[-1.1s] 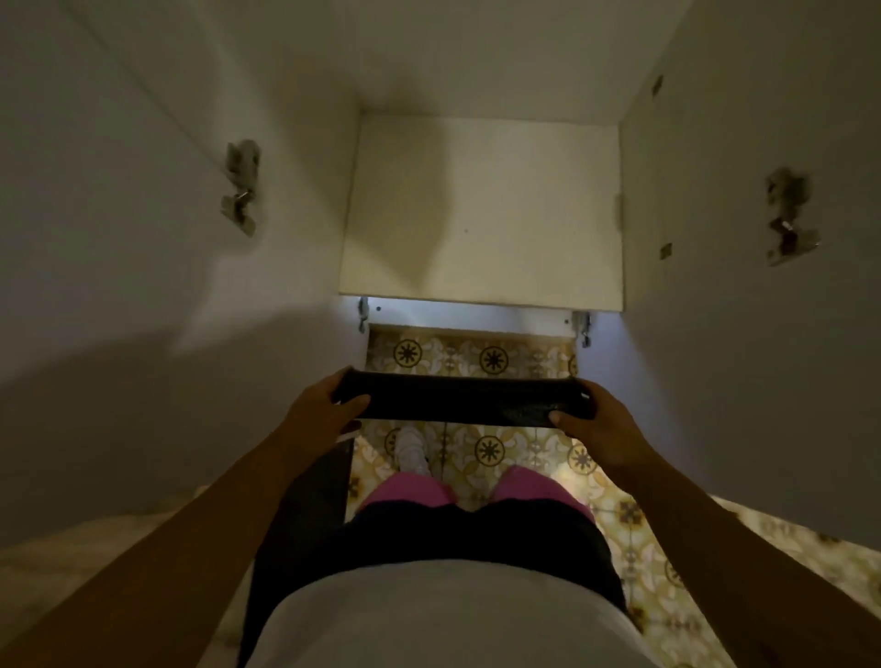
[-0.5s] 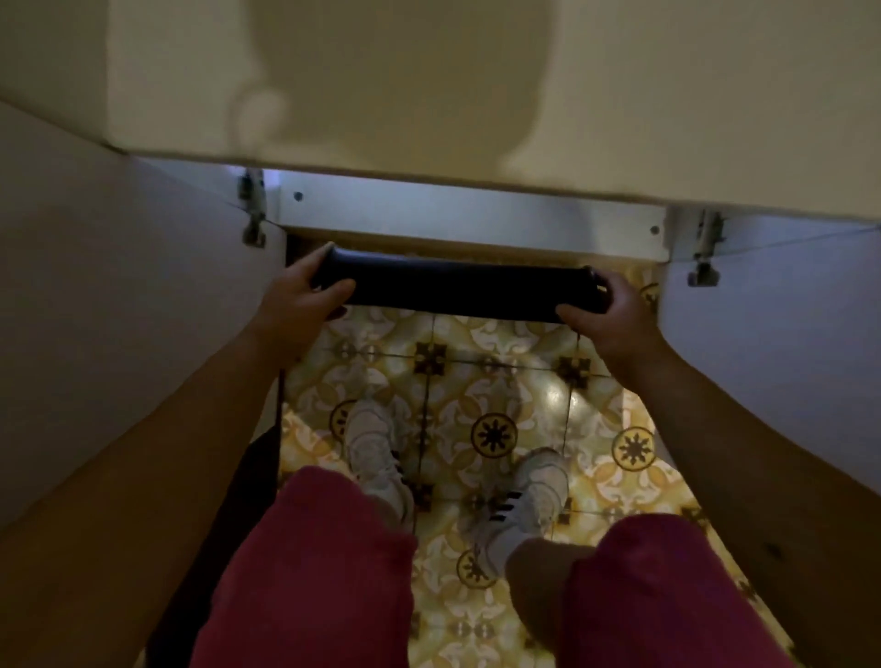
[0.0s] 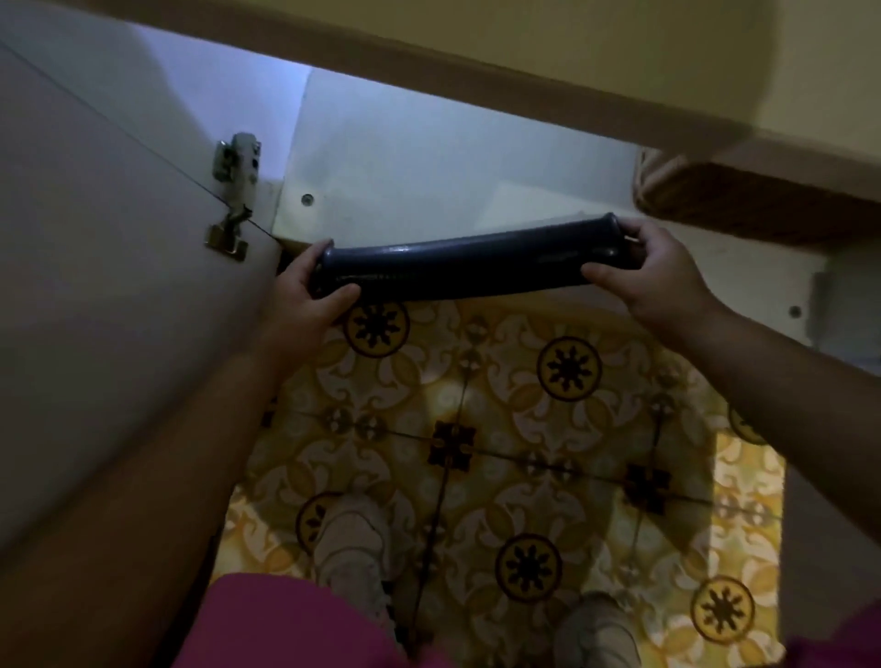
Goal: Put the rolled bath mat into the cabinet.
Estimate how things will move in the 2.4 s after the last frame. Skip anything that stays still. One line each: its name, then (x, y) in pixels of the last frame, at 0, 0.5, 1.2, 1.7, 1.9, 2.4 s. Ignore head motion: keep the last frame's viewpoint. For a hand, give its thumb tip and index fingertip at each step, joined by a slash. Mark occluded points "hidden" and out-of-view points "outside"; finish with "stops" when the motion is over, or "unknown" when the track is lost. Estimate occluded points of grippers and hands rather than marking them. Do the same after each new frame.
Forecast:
rolled black bath mat: (472, 263) (394, 182) (389, 175) (353, 114) (334, 104) (346, 119)
left hand: (353, 288)/(333, 239) (324, 269)/(279, 242) (319, 267)/(309, 259) (330, 218)/(278, 208) (326, 213)/(273, 209) (333, 221)/(273, 213)
right hand: (586, 267)/(604, 223) (480, 118)/(490, 111) (367, 193)/(406, 190) (343, 129)/(394, 124) (333, 113)/(374, 115) (372, 180)/(383, 151)

